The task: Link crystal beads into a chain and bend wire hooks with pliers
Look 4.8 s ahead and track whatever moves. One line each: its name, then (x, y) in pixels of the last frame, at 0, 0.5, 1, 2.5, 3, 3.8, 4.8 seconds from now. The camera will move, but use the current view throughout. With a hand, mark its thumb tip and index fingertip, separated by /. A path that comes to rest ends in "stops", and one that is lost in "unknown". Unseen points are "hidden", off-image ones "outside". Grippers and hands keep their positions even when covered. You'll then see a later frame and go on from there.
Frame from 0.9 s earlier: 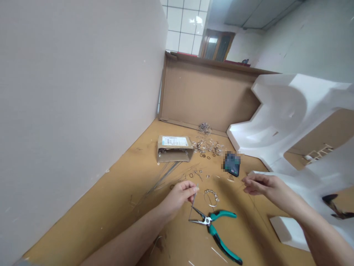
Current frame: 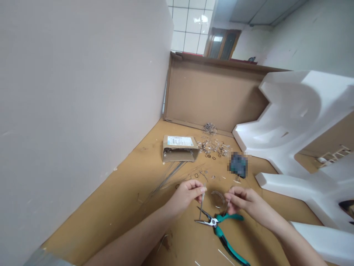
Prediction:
green-handled needle-nose pliers: (219, 227) (219, 227) (219, 227) (219, 227) (219, 227) (226, 213) (231, 205)
bundle of thin silver wires: (202, 204) (204, 205) (206, 189) (215, 200) (209, 202) (203, 190) (208, 204)
left hand: (207, 188)/(204, 192) (208, 191)/(205, 193) (189, 174)/(197, 181) (214, 206)/(217, 213) (214, 200)/(214, 208) (206, 188)/(208, 194) (214, 203)/(216, 210)
right hand: (224, 195)/(228, 205) (205, 198)/(206, 208) (204, 187)/(207, 195) (215, 191)/(217, 205) (214, 195)/(207, 195) (238, 228)/(226, 206) (241, 221)/(224, 209)

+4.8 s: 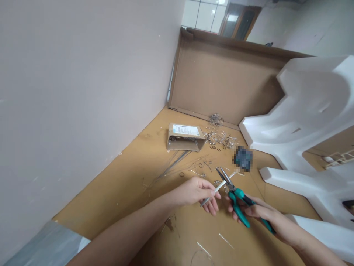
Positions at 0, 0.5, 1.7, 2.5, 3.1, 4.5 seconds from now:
green-handled needle-nose pliers: (237, 195) (236, 196) (235, 198) (225, 214) (219, 218) hidden
bundle of thin silver wires: (213, 193) (213, 195) (212, 197) (206, 180) (213, 190) (207, 191)
left hand: (220, 193)/(221, 199) (220, 194)/(221, 201) (219, 196)/(219, 205) (210, 178)/(211, 182) (219, 194)/(214, 199) (206, 200)/(207, 201)
right hand: (246, 211)/(228, 198) (243, 209)/(229, 201) (237, 210)/(237, 210) (233, 226)/(224, 218) (234, 233)/(223, 227) unknown

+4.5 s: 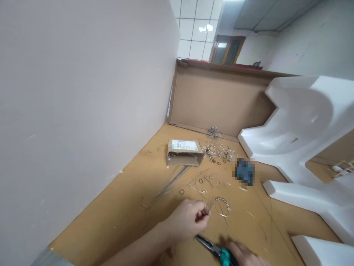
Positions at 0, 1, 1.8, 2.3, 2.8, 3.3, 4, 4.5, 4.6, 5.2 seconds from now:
bundle of thin silver wires: (208, 209) (195, 196) (211, 208) (203, 216) (201, 219) (206, 221) (206, 220) (212, 224) (210, 224) (206, 215)
left hand: (207, 220)/(209, 221) (199, 198)/(199, 204) (209, 217)/(210, 220) unknown

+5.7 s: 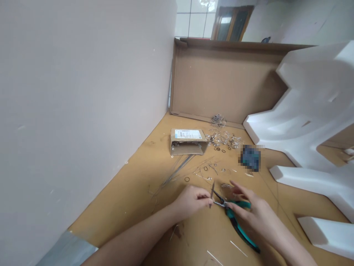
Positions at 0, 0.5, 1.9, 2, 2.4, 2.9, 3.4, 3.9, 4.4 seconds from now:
green-handled needle-nose pliers: (232, 211) (232, 209) (235, 210) (235, 210) (235, 210) (234, 210) (231, 208) (228, 207) (224, 205)
bundle of thin silver wires: (212, 194) (210, 195) (214, 214) (214, 215) (214, 217) (214, 217) (213, 214) (209, 215) (207, 201)
left hand: (214, 202)/(212, 209) (215, 203)/(213, 207) (217, 221)/(218, 226) (217, 222)/(219, 226) (217, 224)/(219, 228) (217, 225)/(218, 229) (217, 221)/(215, 225) (218, 206)/(219, 217) (214, 197)/(217, 210)
right hand: (230, 203)/(228, 185) (242, 223)/(233, 202) (251, 224)/(240, 224) (249, 223)/(240, 224) (247, 223)/(237, 223) (240, 226)/(236, 224) (235, 218)/(238, 219) (233, 218)/(230, 218) (230, 215)/(224, 213)

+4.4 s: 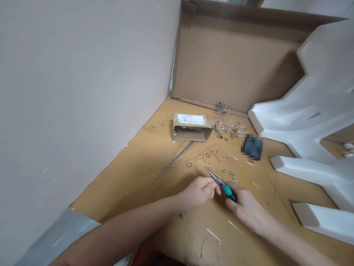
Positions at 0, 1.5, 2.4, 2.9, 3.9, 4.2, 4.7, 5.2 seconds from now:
green-handled needle-nose pliers: (227, 190) (224, 182) (224, 186) (223, 187) (223, 176) (223, 181) stops
bundle of thin silver wires: (209, 185) (208, 177) (208, 179) (207, 181) (206, 173) (208, 176) (206, 175) (208, 178)
left hand: (216, 183)/(218, 194) (213, 175)/(214, 186) (213, 177)/(214, 188) (212, 180)/(213, 189) (211, 172)/(212, 182) (214, 173)/(215, 184) (211, 172)/(215, 182) (212, 176)/(217, 185)
right hand: (230, 199)/(224, 197) (225, 190)/(222, 191) (226, 194)/(221, 193) (221, 190)/(219, 194) (224, 179)/(226, 180) (223, 188)/(220, 188) stops

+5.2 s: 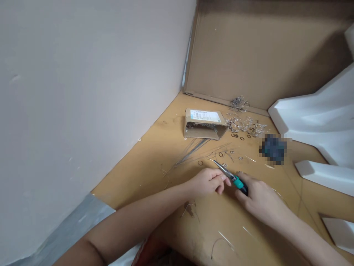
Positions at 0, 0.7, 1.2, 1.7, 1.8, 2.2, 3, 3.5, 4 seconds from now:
green-handled needle-nose pliers: (238, 183) (244, 189) (255, 196) (254, 195) (253, 196) (250, 197) (251, 200) (245, 192) (260, 192)
bundle of thin silver wires: (221, 178) (222, 183) (223, 187) (226, 184) (227, 185) (225, 189) (227, 190) (226, 185) (229, 187)
left hand: (226, 177)/(231, 186) (232, 188)/(235, 193) (233, 186)/(233, 195) (231, 186)/(233, 195) (232, 186)/(233, 196) (234, 188)/(234, 200) (236, 191)/(235, 203) (231, 186)/(232, 196) (233, 188)/(233, 198)
right hand: (239, 188)/(234, 187) (247, 192)/(243, 185) (254, 206)/(250, 208) (257, 204)/(248, 193) (256, 204)/(249, 193) (253, 203)/(251, 198) (253, 205)/(252, 204) (247, 195)/(247, 197) (253, 195)/(254, 201)

